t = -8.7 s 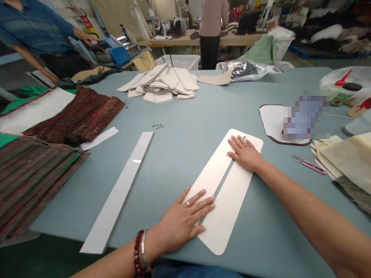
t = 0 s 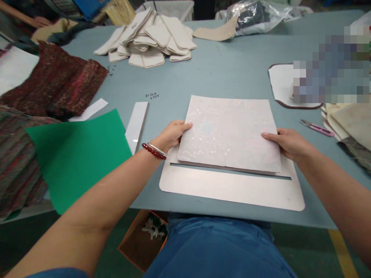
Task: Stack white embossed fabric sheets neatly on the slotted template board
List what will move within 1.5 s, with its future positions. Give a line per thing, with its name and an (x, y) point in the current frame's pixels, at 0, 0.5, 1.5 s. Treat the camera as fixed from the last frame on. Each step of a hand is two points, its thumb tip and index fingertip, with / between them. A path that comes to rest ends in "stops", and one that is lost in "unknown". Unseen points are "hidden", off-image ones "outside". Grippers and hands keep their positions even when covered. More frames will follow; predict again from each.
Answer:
white-backed patterned fabric sheets: (230, 133) (229, 130) (197, 127)
left hand: (195, 124)/(194, 127) (194, 123)/(194, 126) (86, 124)/(93, 114)

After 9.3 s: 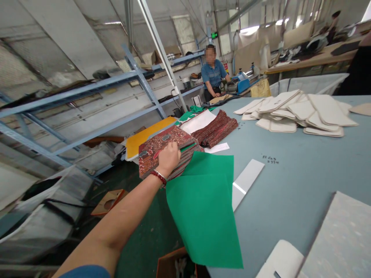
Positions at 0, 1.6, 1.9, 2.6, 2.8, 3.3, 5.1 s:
white-backed patterned fabric sheets: (162, 147) outside outside outside outside outside outside
left hand: (179, 150)/(177, 148) (348, 165)/(339, 164) (368, 201)/(361, 208) (360, 238)/(347, 234) (353, 240)/(341, 237) (345, 239)/(332, 231) (343, 234)/(331, 236)

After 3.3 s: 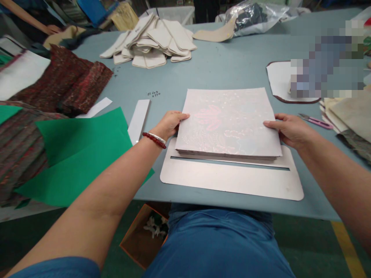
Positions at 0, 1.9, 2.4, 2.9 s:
white-backed patterned fabric sheets: (228, 122) (223, 124) (222, 106) (221, 103)
left hand: (190, 118)/(186, 118) (184, 113)/(183, 119) (191, 110)/(185, 115) (196, 96)/(195, 101)
right hand: (263, 125)/(265, 119) (262, 112)/(268, 118) unknown

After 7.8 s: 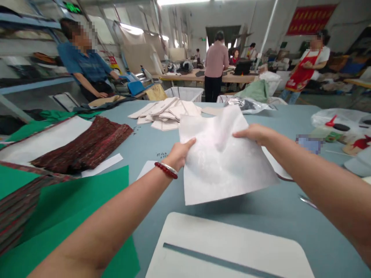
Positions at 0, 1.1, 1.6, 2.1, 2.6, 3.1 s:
white-backed patterned fabric sheets: (223, 157) (225, 172) (223, 175) (221, 177) (225, 175) (227, 173)
left hand: (187, 139)/(188, 141) (219, 192)/(221, 190) unknown

